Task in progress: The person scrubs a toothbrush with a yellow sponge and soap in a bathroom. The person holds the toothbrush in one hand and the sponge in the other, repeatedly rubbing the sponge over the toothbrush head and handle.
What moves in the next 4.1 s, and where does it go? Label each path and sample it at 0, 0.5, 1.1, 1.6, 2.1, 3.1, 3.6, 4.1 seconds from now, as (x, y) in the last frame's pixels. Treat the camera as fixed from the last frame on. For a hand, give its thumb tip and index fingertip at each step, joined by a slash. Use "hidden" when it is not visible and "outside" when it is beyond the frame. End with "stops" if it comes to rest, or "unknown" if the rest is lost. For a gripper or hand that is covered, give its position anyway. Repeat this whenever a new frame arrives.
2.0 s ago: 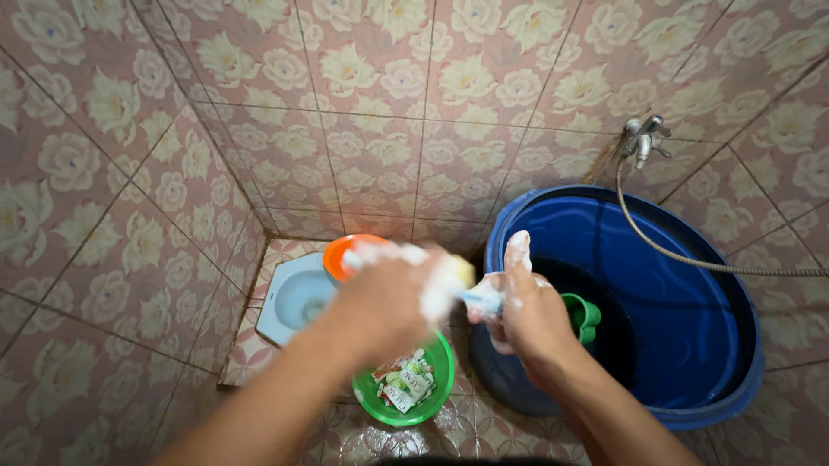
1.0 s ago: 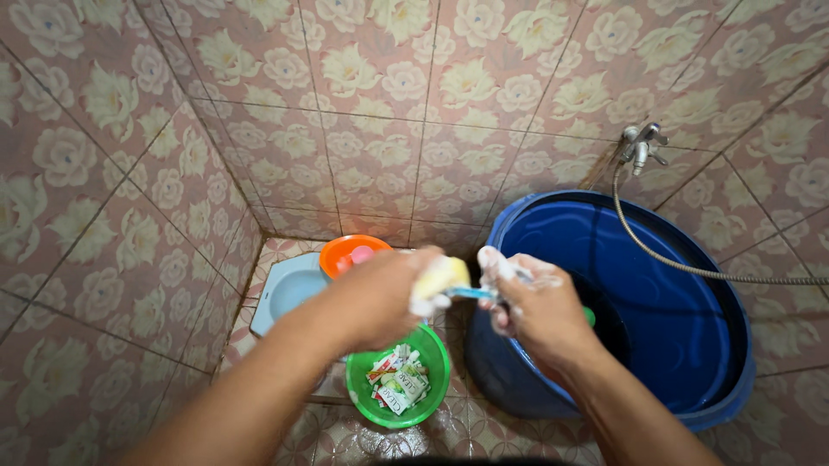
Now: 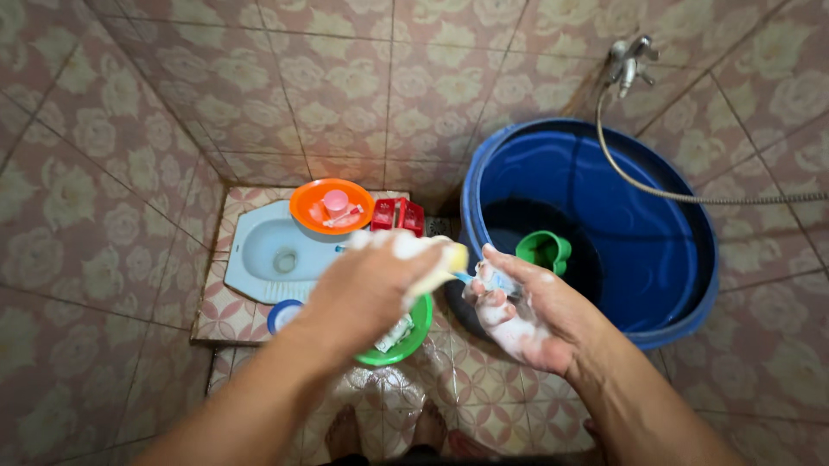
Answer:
yellow sponge: (440, 267) (415, 277) (400, 254) (355, 199) (460, 244) (467, 204) (458, 187) (456, 148)
blue toothbrush: (455, 273) (450, 292) (450, 271) (446, 239) (422, 257) (492, 302) (480, 248) (481, 277)
left hand: (419, 288)/(447, 253) (419, 297)/(413, 271) (415, 278)/(395, 252) (352, 206)/(353, 193) (452, 274)/(450, 243) (457, 231)/(485, 196) (462, 168)/(483, 160) (454, 184)/(478, 136)
right hand: (491, 250)/(492, 269) (503, 258)/(512, 299) (519, 228)/(518, 274) (527, 221)/(534, 264) (494, 208)/(490, 241) (453, 235)/(438, 235) (497, 158)/(455, 199) (456, 194)/(446, 194)

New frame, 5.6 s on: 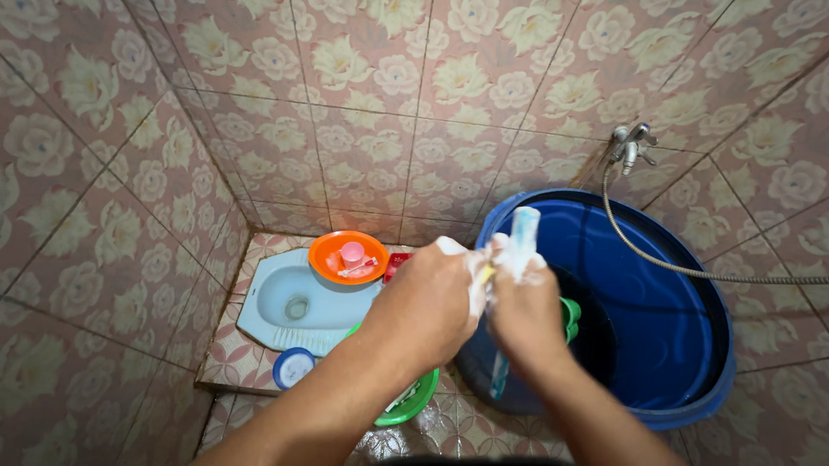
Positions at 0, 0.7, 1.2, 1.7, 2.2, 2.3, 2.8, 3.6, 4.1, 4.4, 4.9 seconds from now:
yellow sponge: (482, 276) (493, 235) (482, 261) (463, 251) (465, 260) (446, 262) (451, 257) (457, 248) (347, 195) (440, 240) (356, 198)
blue toothbrush: (512, 303) (502, 333) (496, 305) (494, 250) (488, 262) (466, 269) (467, 279) (462, 282) (447, 246) (435, 225) (442, 234)
left hand: (479, 280)/(481, 276) (473, 237)/(497, 209) (494, 265)/(488, 268) (477, 268)/(477, 252) (452, 280)/(459, 250) (431, 280)/(445, 248) (435, 278)/(446, 244) (438, 258)/(438, 240) (335, 175)/(354, 187) (431, 219)/(451, 222) (371, 183)/(370, 171)
right hand: (491, 243)/(486, 259) (479, 270)/(470, 281) (511, 251)/(476, 280) (501, 214)/(452, 220) (503, 234)/(490, 258) (511, 242)/(501, 262) (504, 236)/(488, 305) (477, 263)/(495, 305) (491, 264)/(511, 310) (464, 284)/(462, 304) (487, 248)/(492, 272)

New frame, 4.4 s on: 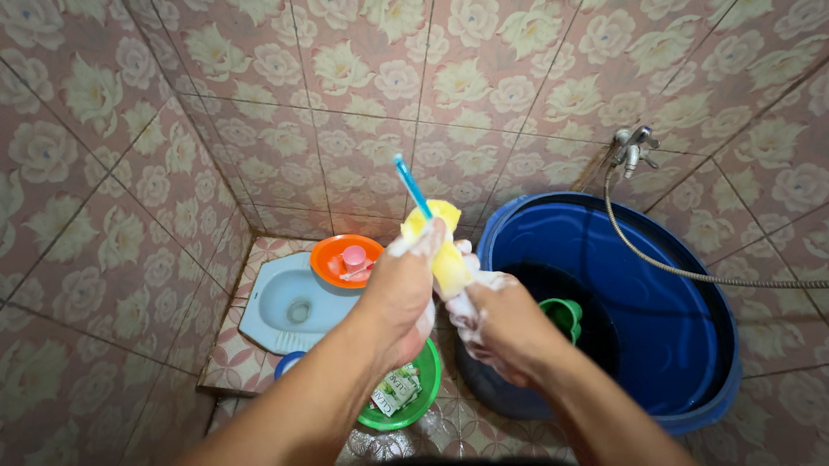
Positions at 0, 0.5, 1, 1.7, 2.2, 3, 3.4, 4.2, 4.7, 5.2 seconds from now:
yellow sponge: (438, 242) (353, 200) (482, 258) (461, 243) (445, 301) (473, 282) (455, 243) (410, 266) (430, 265) (437, 258)
blue toothbrush: (434, 227) (440, 236) (425, 262) (422, 256) (436, 217) (452, 226) (427, 263) (439, 281) (451, 278) (459, 268)
left hand: (429, 221)/(449, 224) (368, 184)/(367, 173) (466, 284)/(473, 238) (441, 264)/(447, 242) (455, 279)/(474, 277) (468, 263)/(491, 248) (442, 270)/(439, 244) (412, 269)/(408, 257) (423, 279)/(427, 247) (430, 286)/(426, 252)
right hand: (463, 286)/(460, 307) (485, 251)/(491, 275) (495, 244)/(483, 261) (489, 241)/(482, 260) (495, 225)/(490, 250) (515, 237)/(479, 251) (506, 234)/(475, 271) (497, 255)/(493, 266) (515, 246)/(519, 267) (513, 238)/(514, 265)

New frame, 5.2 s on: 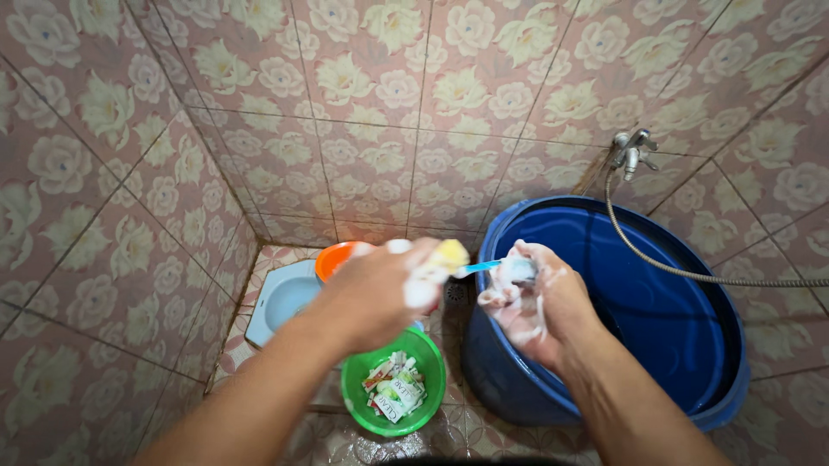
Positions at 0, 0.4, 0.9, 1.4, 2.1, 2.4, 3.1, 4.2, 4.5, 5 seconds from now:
yellow sponge: (444, 259) (411, 264) (457, 262) (402, 268) (423, 259) (452, 263) (430, 260) (455, 242) (481, 244) (422, 253)
blue toothbrush: (466, 269) (456, 272) (406, 263) (441, 277) (444, 271) (401, 259) (444, 275) (475, 265) (479, 260) (484, 252)
left hand: (438, 286)/(434, 253) (406, 281)/(395, 264) (449, 285)/(455, 249) (415, 294)/(403, 267) (411, 288)/(414, 260) (441, 278)/(446, 260) (412, 280)/(412, 257) (454, 258)/(436, 245) (493, 281)/(458, 241) (430, 256)/(421, 251)
right hand: (518, 240)/(520, 266) (519, 240)/(506, 247) (493, 246)/(473, 277) (492, 245)/(491, 263) (487, 253)/(485, 271) (468, 258)/(471, 285) (482, 241)/(451, 265) (525, 245)/(525, 256) (500, 234)/(482, 248) (544, 210)/(529, 229)

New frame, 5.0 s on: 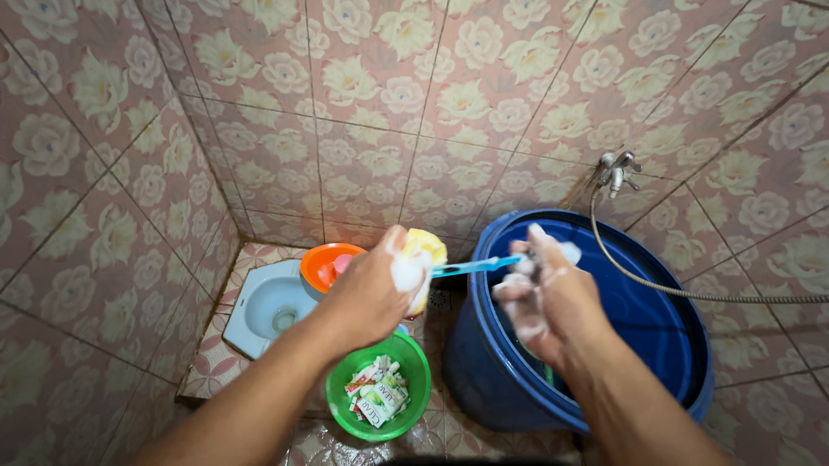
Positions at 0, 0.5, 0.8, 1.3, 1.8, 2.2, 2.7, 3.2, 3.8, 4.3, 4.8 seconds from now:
yellow sponge: (421, 264) (449, 202) (476, 279) (482, 257) (487, 264) (474, 273) (452, 233) (491, 256) (472, 265) (451, 262) (439, 275)
blue toothbrush: (479, 265) (486, 309) (490, 323) (484, 317) (482, 313) (490, 320) (480, 334) (500, 266) (492, 272) hidden hidden
left hand: (429, 267)/(419, 262) (437, 232)/(447, 191) (470, 290)/(487, 267) (464, 277)/(490, 250) (471, 275)/(481, 254) (469, 290)/(480, 269) (451, 228)/(462, 225) (485, 291)/(486, 259) (469, 289)/(473, 261) (454, 295)/(455, 273) (438, 310)/(444, 294)
right hand: (539, 227)/(524, 245) (463, 267)/(450, 286) (469, 289)/(460, 285) (466, 282)/(454, 276) (478, 270)/(463, 255) (491, 269)/(467, 266) (473, 273)/(461, 284) (498, 258)/(477, 243) (497, 243)/(479, 250) (480, 246)/(475, 294) (451, 310)/(468, 343)

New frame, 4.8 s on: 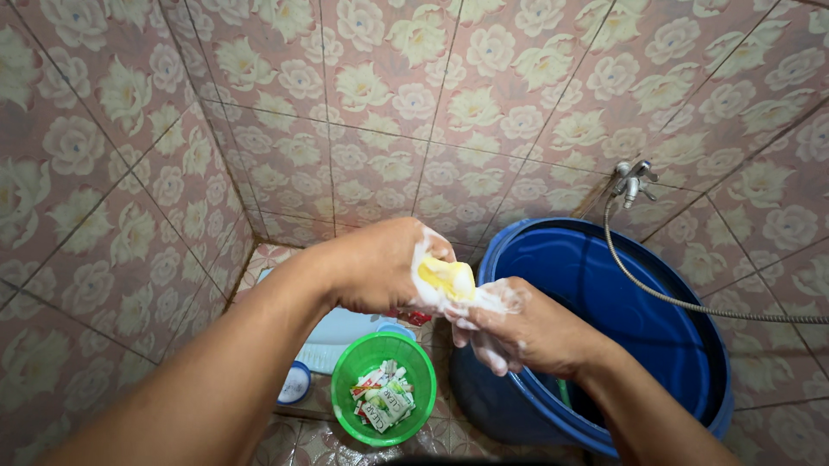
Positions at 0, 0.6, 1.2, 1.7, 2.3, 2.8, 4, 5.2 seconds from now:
yellow sponge: (446, 277) (410, 280) (459, 265) (483, 259) (414, 240) (440, 275) (422, 271) (466, 262)
blue toothbrush: hidden (439, 309) (438, 257) (447, 231) (449, 273) (454, 295) (460, 286) (430, 276)
left hand: (443, 313)/(449, 296) (409, 322)/(411, 304) (428, 287)/(463, 253) (460, 277)/(474, 242) (413, 262)/(420, 247) (438, 293)/(430, 279) (425, 291)/(424, 274) (455, 282)/(452, 258)
right hand: (456, 313)/(473, 347) (470, 282)/(454, 330) (506, 245)/(488, 297) (513, 214)/(482, 259) (496, 244)/(503, 303) (493, 275)/(519, 327) (508, 261)/(505, 292) (499, 257)/(484, 265)

